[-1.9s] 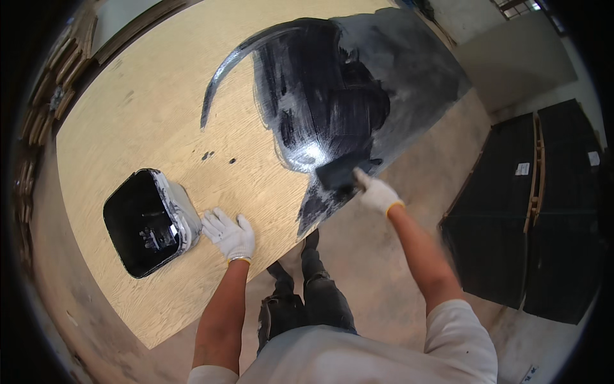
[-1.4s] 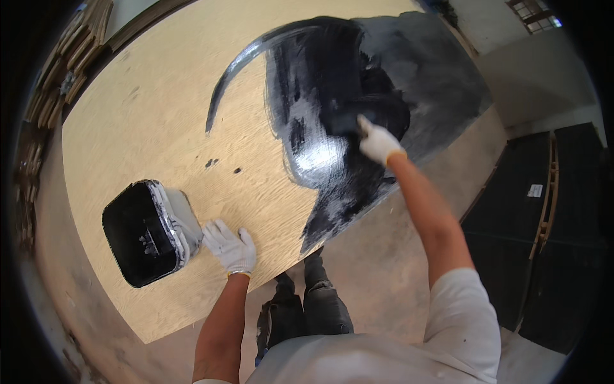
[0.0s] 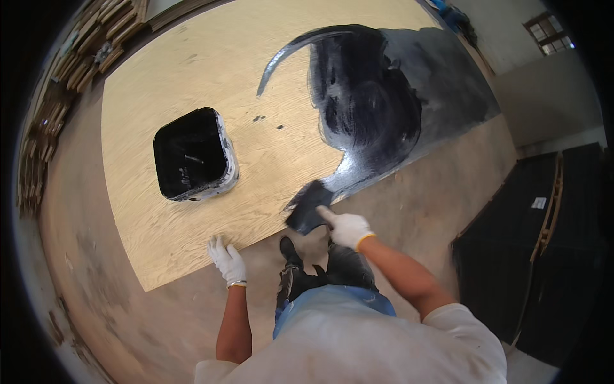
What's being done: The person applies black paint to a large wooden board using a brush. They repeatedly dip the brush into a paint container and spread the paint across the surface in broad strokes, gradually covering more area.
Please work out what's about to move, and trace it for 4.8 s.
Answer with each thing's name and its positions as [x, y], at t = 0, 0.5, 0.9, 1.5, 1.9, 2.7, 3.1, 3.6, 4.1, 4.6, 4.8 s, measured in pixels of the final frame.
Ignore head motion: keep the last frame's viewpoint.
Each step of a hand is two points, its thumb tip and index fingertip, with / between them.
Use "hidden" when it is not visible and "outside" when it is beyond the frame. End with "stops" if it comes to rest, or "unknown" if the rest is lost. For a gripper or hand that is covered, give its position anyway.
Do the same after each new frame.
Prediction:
wide black paint brush: [311, 208] [308, 150] [421, 130] [400, 125] [327, 70] [304, 70] [393, 57] [272, 80] [304, 79] [306, 55] [314, 69]
left hand: [229, 248]/[220, 238] [227, 245]/[211, 242] [229, 232]/[215, 245] [232, 235]/[218, 249] [231, 237]/[218, 250] [231, 239]/[218, 253] [234, 242]/[221, 255] [235, 241]/[221, 254] [238, 238]/[223, 252] [241, 234]/[225, 248] [241, 232]/[225, 246]
right hand: [342, 227]/[327, 205] [340, 160]/[319, 149] [438, 143]/[425, 128] [419, 142]/[406, 123] [354, 80]/[336, 71] [337, 71]/[317, 66] [408, 65]/[397, 53] [302, 77]/[280, 77] [330, 74]/[313, 69] [331, 60]/[316, 55] [341, 64]/[324, 57]

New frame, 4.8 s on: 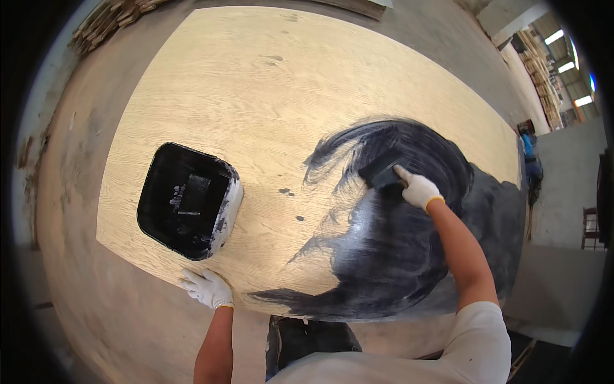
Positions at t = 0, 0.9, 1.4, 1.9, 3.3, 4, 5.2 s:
wide black paint brush: [386, 169] [331, 168] [367, 184] [354, 228] [338, 187] [336, 191] [351, 266]
right hand: [413, 185]/[404, 164] [361, 195]/[349, 171] [389, 217]/[376, 191] [387, 239]/[369, 218] [361, 214]/[348, 189] [358, 224]/[344, 199] [365, 295]/[366, 272]

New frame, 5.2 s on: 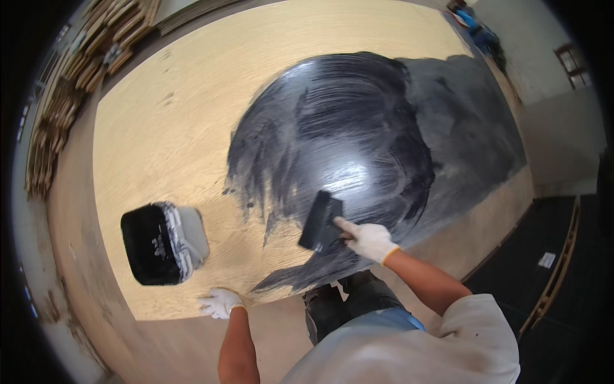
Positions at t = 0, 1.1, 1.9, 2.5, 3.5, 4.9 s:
wide black paint brush: [323, 222] [421, 162] [265, 120] [234, 128] [257, 103] [341, 209]
left hand: [209, 292]/[196, 301] [204, 297]/[193, 305] [209, 299]/[198, 307] [216, 295]/[202, 304] [231, 294]/[212, 304] [231, 285]/[207, 292]
right hand: [354, 241]/[342, 219] [430, 177]/[430, 163] [284, 124]/[283, 118] [252, 130]/[250, 120] [272, 114]/[270, 102] [339, 231]/[347, 215]

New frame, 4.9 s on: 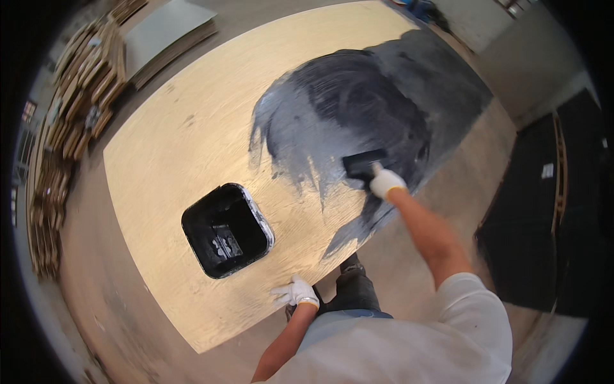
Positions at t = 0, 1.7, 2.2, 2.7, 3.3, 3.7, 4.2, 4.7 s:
wide black paint brush: [366, 165] [386, 213] [417, 190] [333, 274] [333, 264] [343, 248] [225, 260] [198, 258]
square paint bucket: [227, 230] [227, 230] [223, 231] [210, 244] [191, 277] [192, 285] [176, 282] [175, 278]
left hand: [291, 276]/[268, 293] [229, 270]/[239, 264] [214, 259]/[231, 248] [195, 274]/[204, 262] [181, 301]/[189, 287] [183, 310]/[191, 294] [172, 308]/[178, 295] [176, 305]/[180, 293]
right hand: [372, 181]/[372, 169] [395, 233]/[394, 215] [429, 208]/[425, 191] [349, 299]/[343, 276] [349, 285]/[344, 263] [352, 270]/[351, 247] [255, 290]/[238, 263] [185, 276]/[188, 271]

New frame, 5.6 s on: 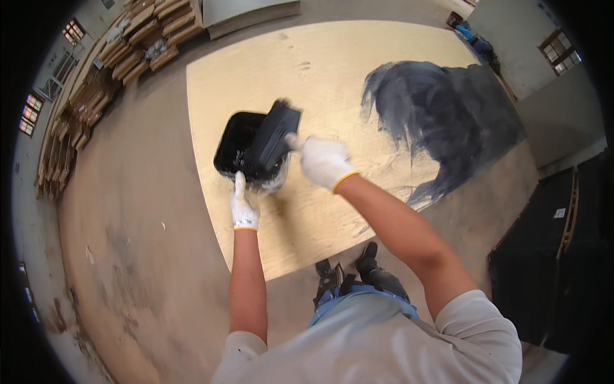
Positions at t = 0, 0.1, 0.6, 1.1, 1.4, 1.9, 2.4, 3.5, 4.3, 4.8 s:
wide black paint brush: [277, 137] [302, 132] [299, 251] [371, 227] [422, 189] [368, 233] [362, 234] [423, 172] [403, 139] [372, 125]
left hand: [236, 176]/[242, 168] [235, 176]/[242, 169] [251, 289]/[254, 284] [296, 323]/[297, 320] [297, 315]/[298, 313] [295, 299]/[296, 299] [302, 317]/[303, 317] [332, 312]/[331, 313] [333, 316]/[331, 318] [326, 310]/[327, 311]
right hand: [305, 155]/[293, 143] [333, 159]/[320, 140] [322, 276]/[313, 257] [378, 255]/[378, 233] [424, 210]/[427, 195] [380, 259]/[380, 237] [382, 259]/[376, 238] [428, 193]/[428, 177] [413, 161]/[407, 144] [388, 145]/[380, 132]

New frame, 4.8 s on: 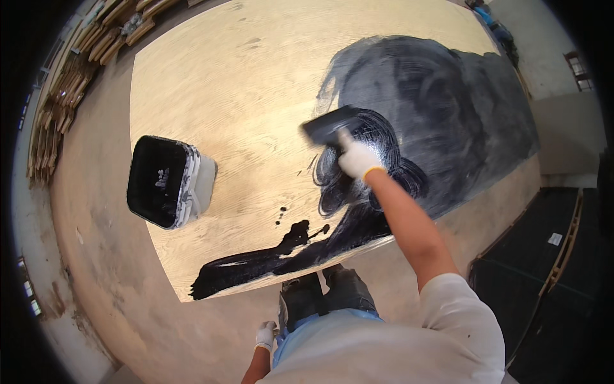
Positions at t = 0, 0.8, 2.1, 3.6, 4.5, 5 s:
wide black paint brush: [332, 128] [317, 75] [316, 82] [318, 140] [262, 151] [289, 185]
right hand: [349, 158]/[343, 137] [329, 97]/[320, 79] [341, 94]/[330, 79] [342, 156]/[331, 132] [300, 167]/[281, 150] [320, 189]/[296, 173]

